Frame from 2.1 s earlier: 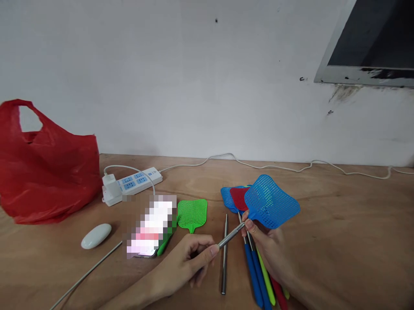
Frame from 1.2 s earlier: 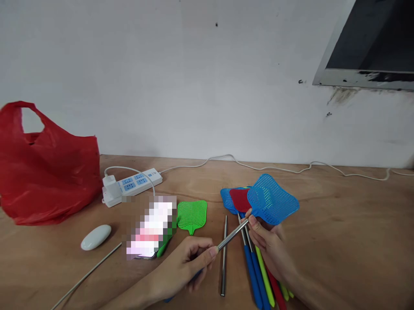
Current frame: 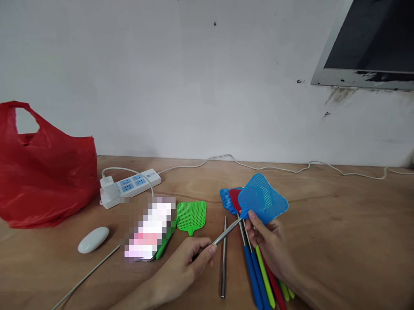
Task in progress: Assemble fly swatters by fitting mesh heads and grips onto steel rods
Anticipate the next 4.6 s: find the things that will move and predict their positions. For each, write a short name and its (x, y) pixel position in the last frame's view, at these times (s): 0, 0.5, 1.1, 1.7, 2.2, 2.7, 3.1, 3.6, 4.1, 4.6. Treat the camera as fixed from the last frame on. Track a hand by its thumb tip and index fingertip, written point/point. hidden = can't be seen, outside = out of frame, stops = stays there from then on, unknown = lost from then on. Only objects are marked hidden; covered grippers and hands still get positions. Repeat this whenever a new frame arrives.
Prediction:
blue fly swatter: (228, 231) (229, 233) (236, 226) (250, 232) (243, 232) (247, 239) stops
steel rod: (224, 257) (224, 257) (224, 257) (224, 257) (224, 257) (224, 257) (226, 256) (235, 261) (241, 266) (239, 256)
green grip: (166, 241) (166, 241) (166, 241) (166, 241) (175, 227) (182, 218) (182, 217) (195, 237) (207, 245) (208, 241)
left hand: (219, 245)/(209, 267) (220, 242)/(213, 266) (222, 247)/(212, 269) (204, 237)/(205, 246) (172, 236)/(189, 220) (169, 235)/(190, 219) (181, 227)/(196, 215) (195, 239)/(200, 226) (211, 248)/(209, 248) (213, 244)/(213, 243)
right hand: (249, 212)/(251, 225) (248, 213)/(248, 229) (247, 212)/(237, 217) (240, 212)/(254, 229) (239, 225)/(251, 239) (240, 225)/(236, 230) (228, 246)/(224, 247) (227, 248)/(234, 250) (234, 246)/(243, 254) (235, 237)/(241, 247)

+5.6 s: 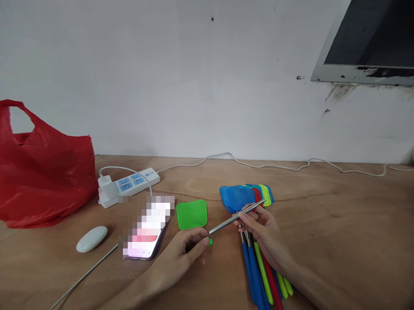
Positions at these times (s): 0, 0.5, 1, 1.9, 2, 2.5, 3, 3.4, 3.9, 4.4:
steel rod: (237, 217) (237, 220) (237, 225) (232, 225) (233, 227) (255, 222) (253, 222) (252, 224) (251, 224) (245, 245)
green grip: (209, 242) (207, 237) (208, 241) (211, 241) (211, 244) (262, 274) (279, 275) (279, 277) (280, 278) (296, 288)
green mesh head: (192, 214) (192, 214) (192, 214) (192, 214) (192, 214) (205, 240) (206, 245) (205, 247) (206, 241) (199, 218)
left hand: (212, 238)/(211, 248) (210, 233)/(208, 245) (211, 238)/(210, 246) (215, 243)/(215, 250) (212, 238)/(214, 249) (204, 236)/(208, 225) (211, 272)/(211, 225) (203, 286)/(208, 226) (206, 256)/(205, 221) (194, 212)/(193, 206)
right hand: (240, 214)/(242, 212) (240, 218)/(244, 216) (232, 228)/(237, 228) (237, 219)/(230, 223) (236, 221)/(230, 226) (250, 204)/(250, 220) (246, 205)/(246, 222) (245, 207)/(246, 224) (244, 207)/(245, 225) (230, 231)/(233, 256)

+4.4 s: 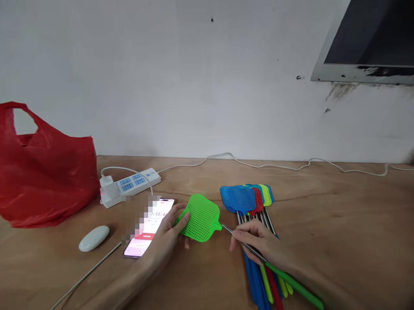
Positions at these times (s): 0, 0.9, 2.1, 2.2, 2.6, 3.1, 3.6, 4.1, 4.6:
steel rod: (245, 244) (247, 247) (249, 254) (250, 254) (249, 255) (242, 224) (234, 228) (232, 231) (227, 230)
green grip: (294, 285) (302, 283) (302, 289) (302, 289) (300, 289) (255, 273) (253, 275) (243, 277) (239, 275)
green mesh head: (199, 217) (199, 216) (202, 221) (202, 221) (203, 222) (233, 183) (221, 195) (225, 198) (217, 199)
left hand: (195, 211)/(193, 206) (194, 213)/(194, 205) (198, 217)/(199, 205) (198, 217)/(199, 204) (199, 219)/(199, 206) (195, 215)/(191, 200) (203, 233)/(208, 232) (204, 237)/(209, 224) (209, 248)/(209, 216)
right hand: (230, 230)/(233, 254) (232, 233)/(231, 259) (230, 236)/(229, 264) (230, 236)/(230, 265) (228, 236)/(231, 265) (238, 213)/(228, 213) (229, 223)/(235, 222) (232, 226)/(230, 231) (228, 233)/(230, 208)

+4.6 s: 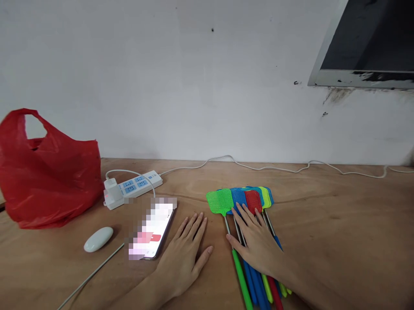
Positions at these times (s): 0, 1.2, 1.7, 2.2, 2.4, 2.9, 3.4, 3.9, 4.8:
blue mesh head: (271, 196) (271, 196) (269, 196) (276, 197) (277, 196) (282, 177) (251, 179) (260, 190) (261, 211)
steel rod: hidden (269, 227) (271, 224) (277, 220) (273, 221) (282, 203) (250, 216) (236, 224) (224, 240)
blue grip: hidden (285, 261) (286, 261) (279, 249) (269, 245) (283, 237) (247, 261) (214, 255) (200, 257)
left hand: (211, 250)/(211, 218) (207, 248)/(209, 225) (206, 247)/(209, 226) (207, 246)/(211, 226) (207, 246)/(210, 226) (207, 247)/(210, 226) (206, 249)/(212, 231) (210, 243)/(214, 250) (216, 253)/(206, 268)
right hand: (229, 235)/(231, 210) (264, 212)/(266, 211) (269, 217)/(272, 222) (276, 212)/(274, 211) (275, 211)/(274, 212) (279, 202)/(280, 195) (249, 203)/(245, 206) (245, 208)/(242, 213) (236, 222)/(238, 232)

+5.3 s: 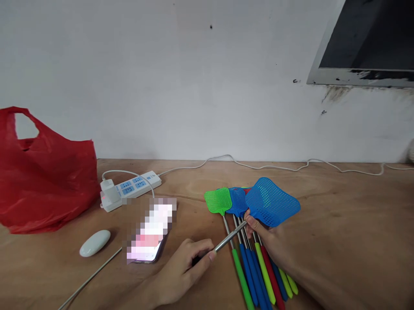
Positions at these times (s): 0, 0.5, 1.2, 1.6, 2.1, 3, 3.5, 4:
blue mesh head: (271, 202) (274, 198) (272, 197) (274, 197) (273, 195) (258, 205) (257, 206) (266, 216)
left hand: (219, 251)/(203, 271) (218, 252)/(203, 273) (216, 252)/(203, 275) (217, 254)/(207, 273) (215, 253)/(208, 269) (217, 250)/(209, 268) (217, 252)/(212, 267) (221, 254)/(215, 271)
right hand: (246, 215)/(246, 221) (252, 209)/(256, 217) (262, 202)/(248, 208) (263, 202)/(260, 211) (260, 202)/(264, 213) (246, 213)/(247, 229) (240, 222)/(237, 225) (235, 229)/(232, 234)

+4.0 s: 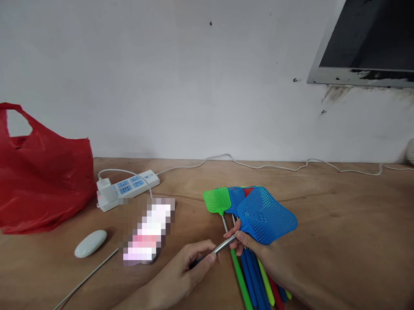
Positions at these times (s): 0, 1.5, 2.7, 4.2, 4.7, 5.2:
blue mesh head: (266, 216) (271, 218) (263, 208) (225, 198) (208, 223) (201, 216)
steel rod: (225, 244) (229, 247) (228, 242) (270, 261) (265, 270) (268, 273)
blue grip: (197, 262) (173, 304) (175, 303) (185, 239) (183, 245) (180, 251)
left hand: (220, 255)/(214, 273) (223, 258)/(224, 273) (221, 252)/(216, 274) (197, 230)/(201, 216) (203, 227)/(201, 245) (194, 221)/(192, 240)
right hand: (234, 229)/(231, 235) (231, 242)/(225, 245) (233, 233)/(229, 235) (240, 218)/(241, 236) (229, 246)/(246, 267) (233, 241)/(244, 269)

